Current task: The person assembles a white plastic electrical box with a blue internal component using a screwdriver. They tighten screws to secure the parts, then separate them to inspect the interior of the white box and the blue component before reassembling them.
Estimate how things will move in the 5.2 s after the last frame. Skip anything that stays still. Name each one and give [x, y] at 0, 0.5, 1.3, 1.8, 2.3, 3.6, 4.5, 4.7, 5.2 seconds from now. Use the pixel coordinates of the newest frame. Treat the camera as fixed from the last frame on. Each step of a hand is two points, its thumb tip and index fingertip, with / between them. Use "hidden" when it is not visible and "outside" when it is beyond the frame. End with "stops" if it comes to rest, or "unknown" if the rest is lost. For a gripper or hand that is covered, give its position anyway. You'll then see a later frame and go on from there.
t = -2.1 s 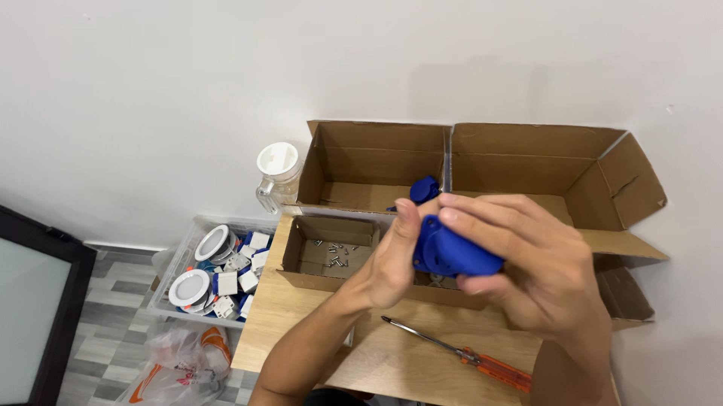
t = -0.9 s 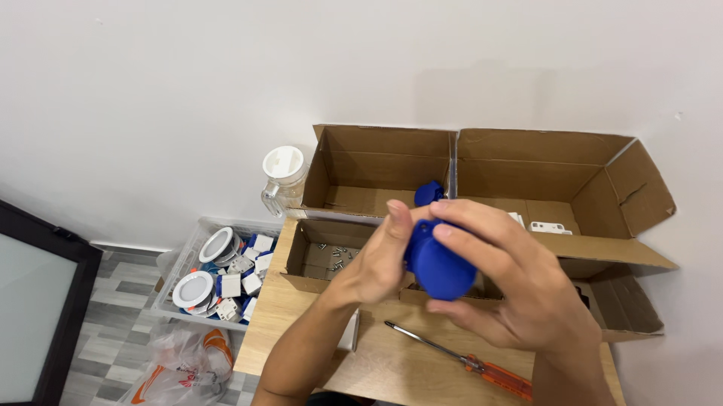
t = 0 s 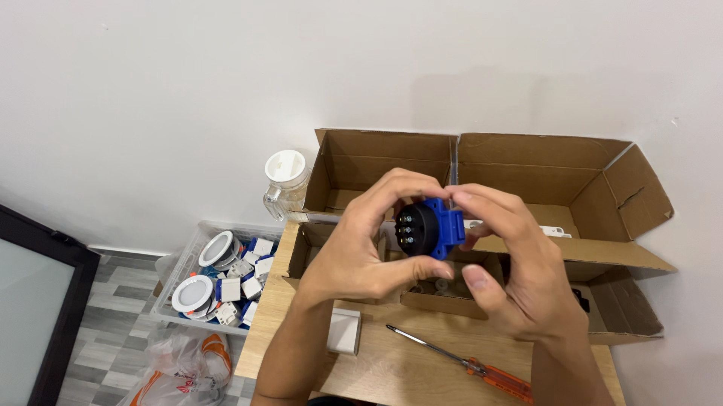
blue socket with hinged lid and black back: [430, 229] [423, 228] [410, 195] [367, 184] [372, 192] hidden hidden hidden hidden
empty white plastic electrical box: [343, 332] [343, 332] [343, 332] [334, 333] [357, 324] [460, 219] [473, 222] [477, 227] [483, 233]
left hand: [452, 275]/[445, 197] [449, 269]/[441, 198] [417, 218]/[413, 168] [369, 198]/[365, 171] [372, 202]/[370, 180] [442, 249]/[434, 183] [451, 264]/[446, 188] [438, 256]/[445, 201] [456, 275]/[451, 197]
right hand: [471, 263]/[462, 200] [454, 242]/[454, 208] [429, 240]/[453, 202] [339, 360]/[331, 318] [363, 352]/[351, 306] [491, 247]/[483, 166] [458, 282]/[494, 194] [469, 266]/[497, 185] [461, 255]/[519, 210]

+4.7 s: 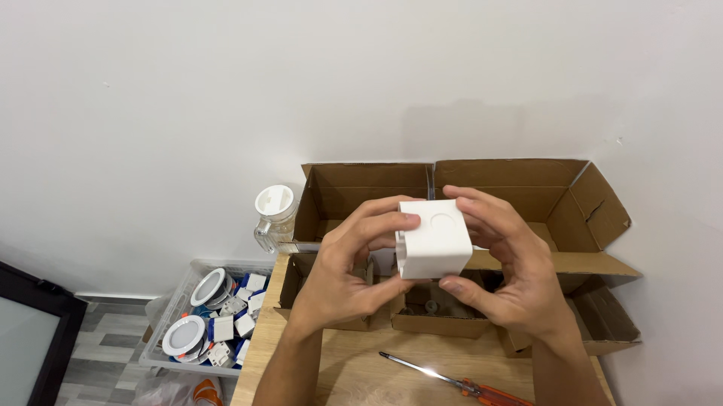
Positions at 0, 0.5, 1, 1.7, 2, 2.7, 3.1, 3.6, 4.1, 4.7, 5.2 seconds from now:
empty white plastic electrical box: [433, 239] [434, 242] [433, 238] [438, 242] [439, 242] [436, 245] [436, 246] [430, 240] [447, 248] [454, 246] [455, 247]
left hand: [415, 272]/[415, 221] [429, 287]/[418, 216] [420, 275]/[421, 210] [422, 278]/[410, 210] [426, 279]/[409, 208] [430, 286]/[406, 213] [428, 288]/[405, 214] [421, 284]/[395, 212] [440, 293]/[420, 226] [451, 290]/[433, 239] [449, 289]/[431, 240]
right hand: [444, 280]/[460, 204] [436, 270]/[477, 225] [427, 267]/[463, 235] [445, 281]/[454, 273] [451, 277]/[453, 275] [451, 281]/[457, 281] [450, 282]/[456, 281] [502, 290]/[505, 275] [480, 263]/[465, 213] [466, 260]/[457, 230] [466, 260]/[452, 222]

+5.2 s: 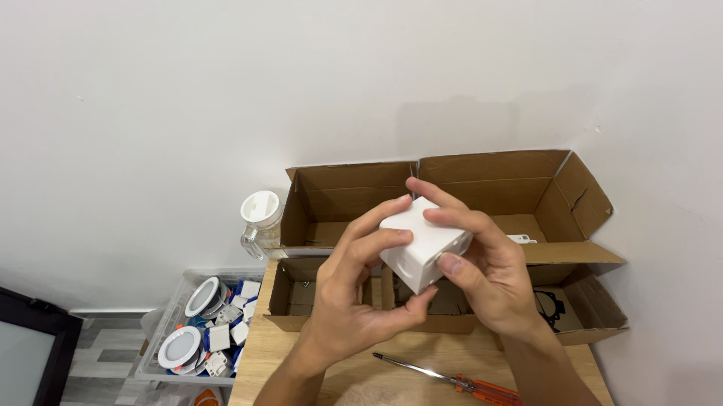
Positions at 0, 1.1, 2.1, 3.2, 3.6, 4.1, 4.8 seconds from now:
empty white plastic electrical box: [424, 245] [430, 265] [439, 264] [437, 230] stops
left hand: [430, 286]/[407, 238] [393, 279]/[388, 304] [414, 313]/[401, 233] [435, 271]/[432, 227] [438, 273]/[437, 227] stops
right hand: [444, 256]/[428, 219] [439, 298]/[430, 210] [442, 295]/[467, 232] [433, 256]/[436, 209] [436, 256]/[439, 217] stops

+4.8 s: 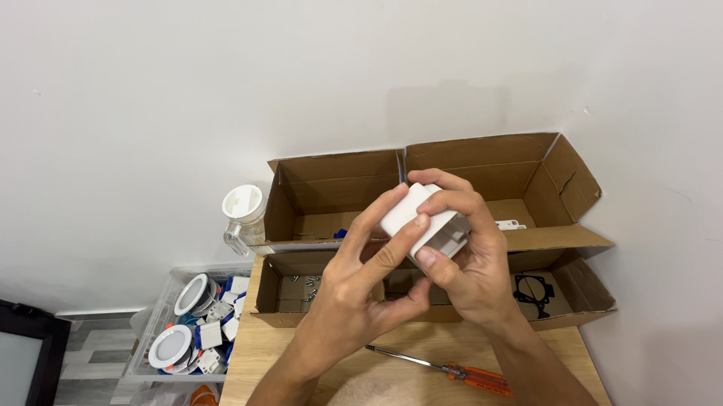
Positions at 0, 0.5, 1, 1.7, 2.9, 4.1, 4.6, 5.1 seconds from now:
empty white plastic electrical box: [426, 224] [426, 226] [425, 226] [423, 227] [423, 231] [422, 244] [429, 259] [429, 268]
left hand: [426, 268]/[424, 221] [426, 268]/[424, 221] [424, 269]/[424, 223] [421, 271]/[420, 221] [424, 275]/[421, 225] [410, 293]/[403, 221] [417, 308]/[412, 232] [406, 319]/[406, 235]
right hand: [421, 249]/[423, 215] [420, 252]/[424, 216] [421, 251]/[423, 217] [418, 254]/[420, 214] [419, 254]/[421, 222] [501, 225]/[483, 212] [499, 227]/[500, 223] [486, 234]/[471, 226]

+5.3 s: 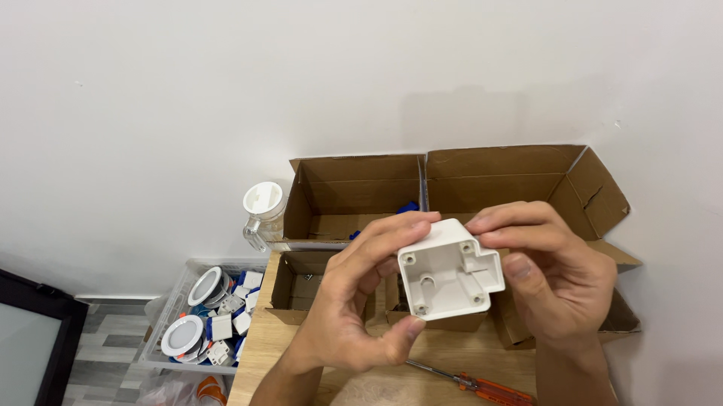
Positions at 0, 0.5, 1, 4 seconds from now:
empty white plastic electrical box: [448, 271] [438, 266] [437, 238] [509, 224]
left hand: [424, 319]/[425, 231] [414, 314]/[415, 224] [433, 278]/[426, 202] [221, 331]/[193, 295]
right hand: [514, 255]/[489, 242] [500, 257]/[479, 238] [446, 258]/[457, 203] unknown

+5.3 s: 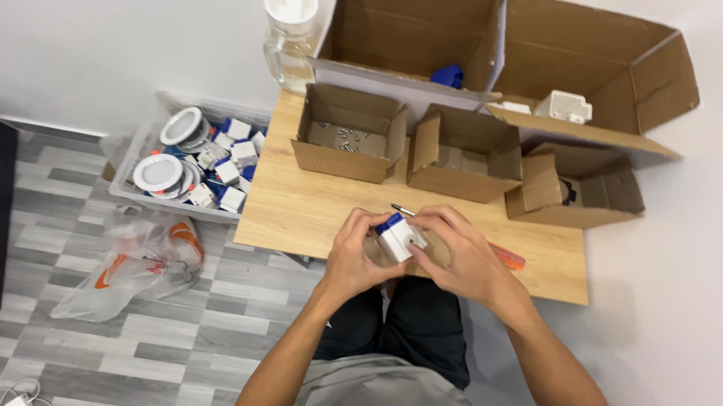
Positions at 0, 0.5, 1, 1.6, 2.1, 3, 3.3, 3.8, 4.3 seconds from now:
white electrical box with blue cover attached: [398, 238] [395, 238] [394, 238] [396, 240] [408, 238] [418, 235] [417, 237] [419, 238] [432, 240]
small white round plastic plug: hidden hidden [412, 245] [413, 246] [442, 231] [494, 202] [507, 195] [508, 188] [500, 166]
left hand: [412, 263]/[391, 216] [409, 265]/[390, 218] [407, 265]/[390, 217] [410, 266]/[391, 217] [419, 266]/[402, 215] [416, 254]/[410, 214] [411, 255]/[408, 218] [413, 258]/[411, 214] [433, 274]/[421, 220]
right hand: [413, 250]/[408, 229] [414, 253]/[400, 244] [404, 250]/[403, 242] [405, 252]/[405, 238] [423, 254]/[408, 251] [508, 208]/[506, 192] [512, 201]/[512, 184] [491, 198]/[518, 181] [504, 172]/[518, 163]

